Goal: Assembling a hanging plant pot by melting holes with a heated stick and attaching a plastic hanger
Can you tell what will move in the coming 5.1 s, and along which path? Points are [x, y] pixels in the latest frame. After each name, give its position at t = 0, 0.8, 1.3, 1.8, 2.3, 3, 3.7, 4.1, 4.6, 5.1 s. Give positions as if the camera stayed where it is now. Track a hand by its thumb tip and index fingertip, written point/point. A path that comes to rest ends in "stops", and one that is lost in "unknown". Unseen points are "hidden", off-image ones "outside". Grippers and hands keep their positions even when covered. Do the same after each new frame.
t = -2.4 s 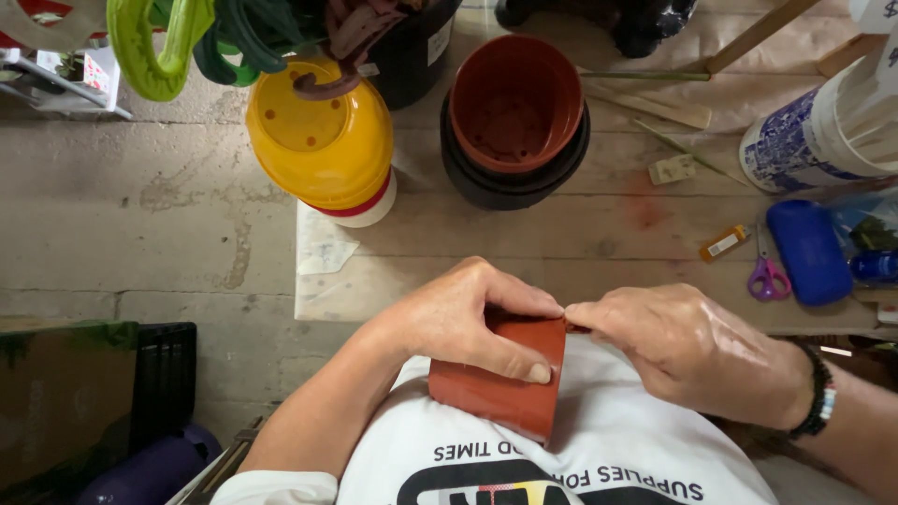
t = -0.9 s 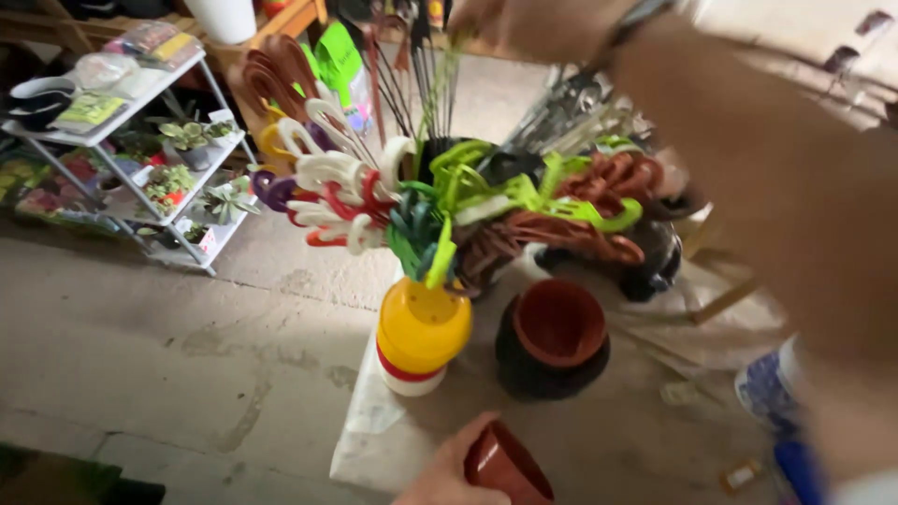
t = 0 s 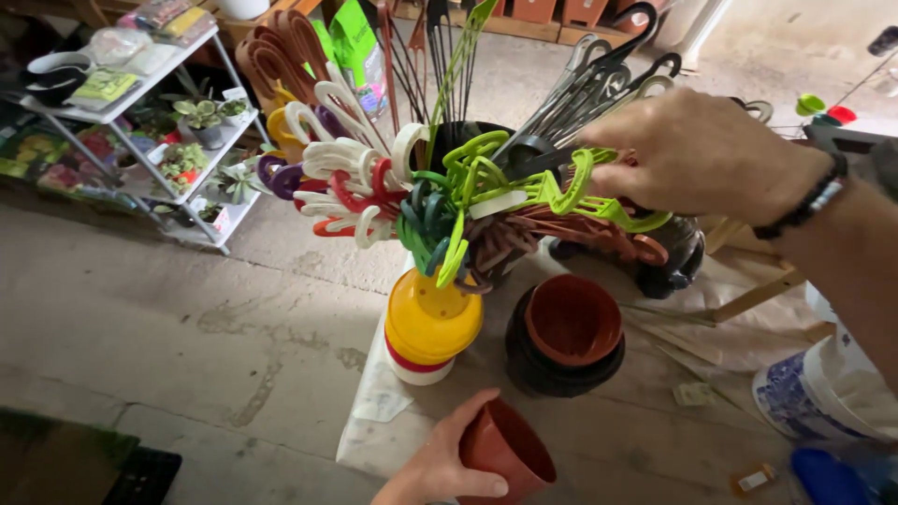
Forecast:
small terracotta-colored plastic pot: [505, 452] [489, 478] [493, 485] [553, 487] outside outside outside [641, 464] [632, 472] outside
lime green three-strand plastic pot hanger: [456, 70] [456, 70] [456, 70] [645, 381] outside [718, 457] [701, 442] [716, 441] [748, 474] [848, 476]
left hand: [503, 483]/[497, 391] outside/[482, 413] outside/[485, 414] outside/[541, 402] outside/[722, 434] outside/[717, 463] outside/[703, 456] outside/[649, 407] outside/[640, 410] outside/[650, 454]
right hand: [588, 189]/[578, 142] [617, 161]/[595, 127] [505, 93]/[491, 91] unknown

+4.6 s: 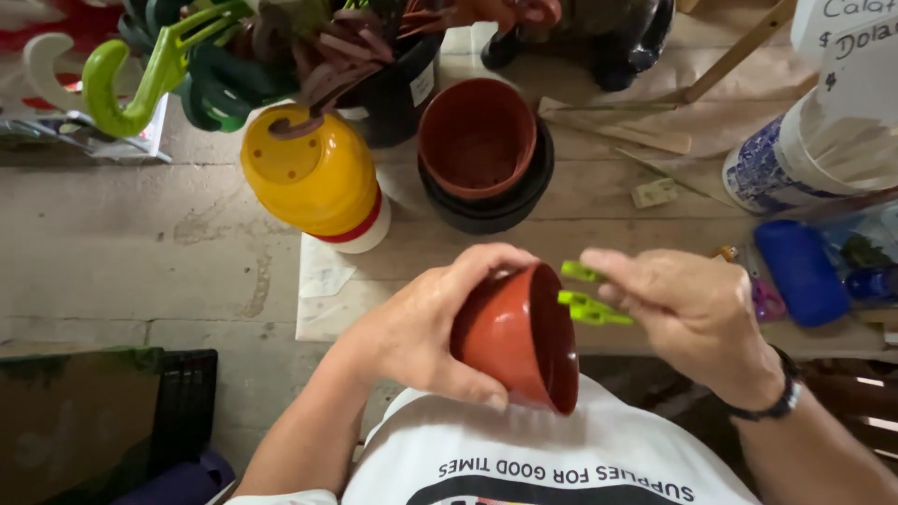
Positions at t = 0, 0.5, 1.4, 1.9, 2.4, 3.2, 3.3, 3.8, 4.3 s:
small terracotta-colored plastic pot: [516, 339] [520, 381] [514, 413] [513, 420] [523, 437] [487, 398] [482, 391] [486, 366] [448, 341]
lime green three-strand plastic pot hanger: [659, 311] [767, 308] [756, 336] [747, 334] [740, 343] [687, 285] [579, 290] [627, 230] [614, 202]
left hand: [508, 407]/[531, 263] [502, 444]/[551, 308] [502, 468]/[557, 354] [499, 472]/[554, 366] [500, 487]/[567, 374] [451, 438]/[514, 317] [440, 425]/[501, 307] [447, 403]/[501, 286] [434, 304]/[467, 265]
right hand: [602, 293]/[594, 256] [613, 330]/[582, 317] [618, 365]/[591, 351] [606, 369]/[586, 357] [596, 388]/[570, 374] [652, 333]/[656, 313] [665, 339]/[667, 342] [572, 260]/[556, 259] [533, 300]/[519, 280]

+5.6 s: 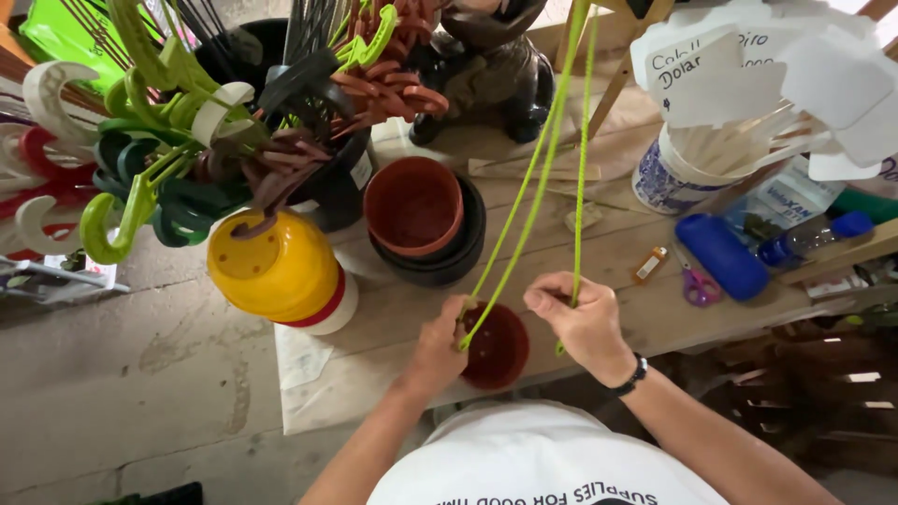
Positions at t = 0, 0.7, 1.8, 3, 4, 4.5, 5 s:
small terracotta-colored plastic pot: [491, 346] [523, 324] [514, 335] [519, 366] [511, 358] [508, 352] [506, 311]
lime green three-strand plastic pot hanger: [550, 161] [575, 156] [614, 175] [574, 162] [524, 173] [639, 238] [592, 178]
left hand: [465, 332]/[477, 300] [453, 298]/[472, 280] [451, 293]/[467, 290] [507, 327]/[506, 306] [471, 380]/[485, 383] [481, 388]/[491, 386] [487, 337]/[493, 329]
right hand: [523, 295]/[529, 296] [547, 291]/[544, 292] [549, 313]/[544, 297] [542, 323]/[531, 305] [558, 350]/[544, 345] [550, 359]/[537, 356] [543, 329]/[532, 324]

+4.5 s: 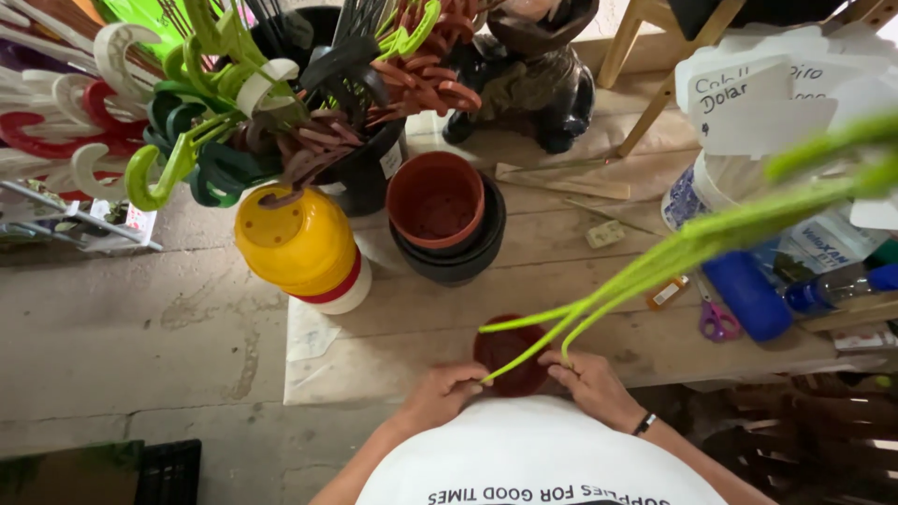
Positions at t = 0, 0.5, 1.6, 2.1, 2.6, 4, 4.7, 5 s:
small terracotta-colored plastic pot: [511, 355] [515, 314] [528, 369] [517, 376] [515, 378] [512, 380] stops
lime green three-strand plastic pot hanger: [659, 260] [619, 194] [547, 177] [541, 173] [535, 175] [529, 174] [538, 174] [539, 174]
left hand: [480, 387]/[490, 386] [493, 338]/[500, 331] [523, 316]/[516, 334] [492, 309]/[490, 337] [493, 316]/[484, 347] [488, 321]/[470, 351] [489, 322]/[481, 355] [488, 322]/[483, 356]
right hand: [553, 369]/[540, 364] [549, 338]/[540, 332] [571, 329]/[565, 332] [603, 329]/[584, 349] [604, 346]/[595, 338] [602, 350]/[602, 331] [581, 335]/[592, 334] [577, 335]/[592, 332]

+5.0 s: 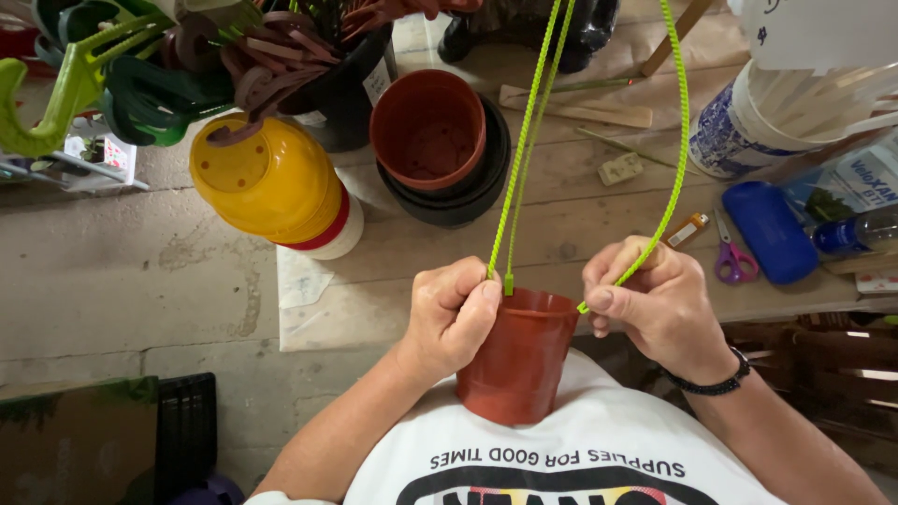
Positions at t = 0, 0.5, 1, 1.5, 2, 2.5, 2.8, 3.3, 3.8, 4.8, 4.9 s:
small terracotta-colored plastic pot: [515, 356] [511, 354] [501, 357] [502, 361] [509, 371] [518, 373] [517, 369] [534, 364] [539, 338] [536, 346] [534, 344]
lime green three-strand plastic pot hanger: [554, 98] [551, 95] [546, 91] [551, 96] [563, 100] [561, 103] [560, 89] [578, 75] [577, 74] [651, 111] [650, 108]
left hand: [488, 281]/[483, 318] [483, 279]/[475, 317] [473, 282]/[471, 316] [480, 286]/[478, 320] [486, 295]/[479, 329] [496, 298]/[484, 335] [498, 292]/[483, 328] [521, 281]/[491, 313] [542, 259]/[524, 284] [528, 320]/[539, 311] [535, 319]/[542, 313]
right hand: [590, 294]/[607, 290] [579, 300]/[602, 292] [575, 309]/[591, 300] [573, 314]/[589, 306] [581, 324]/[593, 312] [588, 314]/[592, 308] [592, 284]/[593, 281] [622, 286]/[623, 292] [598, 224]/[598, 222] [578, 303]/[583, 273] [584, 311]/[591, 270]

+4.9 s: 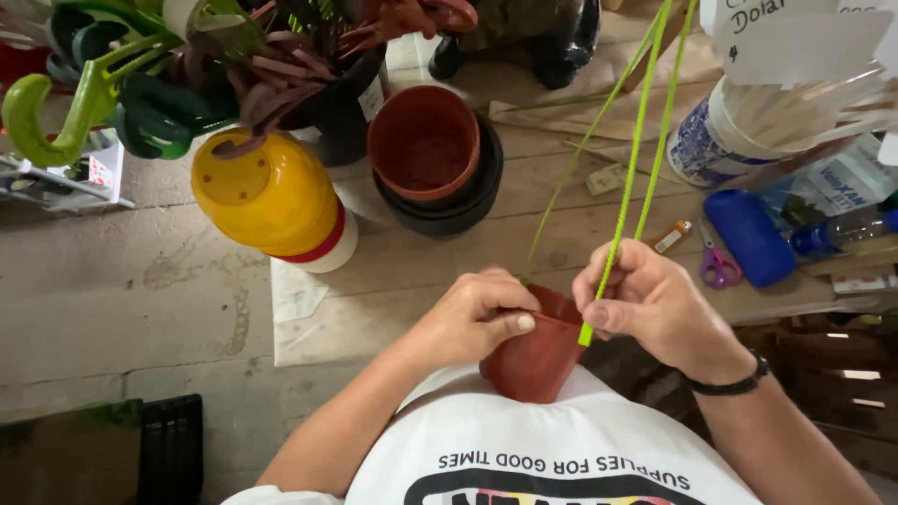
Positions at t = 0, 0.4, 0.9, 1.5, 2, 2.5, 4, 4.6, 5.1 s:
small terracotta-colored plastic pot: [535, 346] [557, 314] [556, 282] [547, 250] [548, 242] [557, 253] [507, 286] [532, 293] [539, 261]
lime green three-strand plastic pot hanger: [637, 119] [680, 108] [666, 81] [669, 63] [683, 62] [708, 63] [629, 111] [649, 120] [534, 123]
left hand: [535, 322]/[541, 316] [566, 309]/[574, 308] [568, 271]/[564, 280] [573, 240]/[546, 257] [547, 243]/[544, 257] [576, 247]/[557, 265] [510, 307]/[499, 301] [528, 324]/[522, 336] [530, 301]/[532, 303]
right hand: [581, 313]/[586, 274] [607, 281]/[624, 254] [607, 266]/[615, 246] [600, 251]/[619, 236] [587, 256]/[607, 255] [579, 261]/[602, 254] [827, 312]/[781, 277] [568, 300]/[565, 283] [571, 270]/[567, 257]

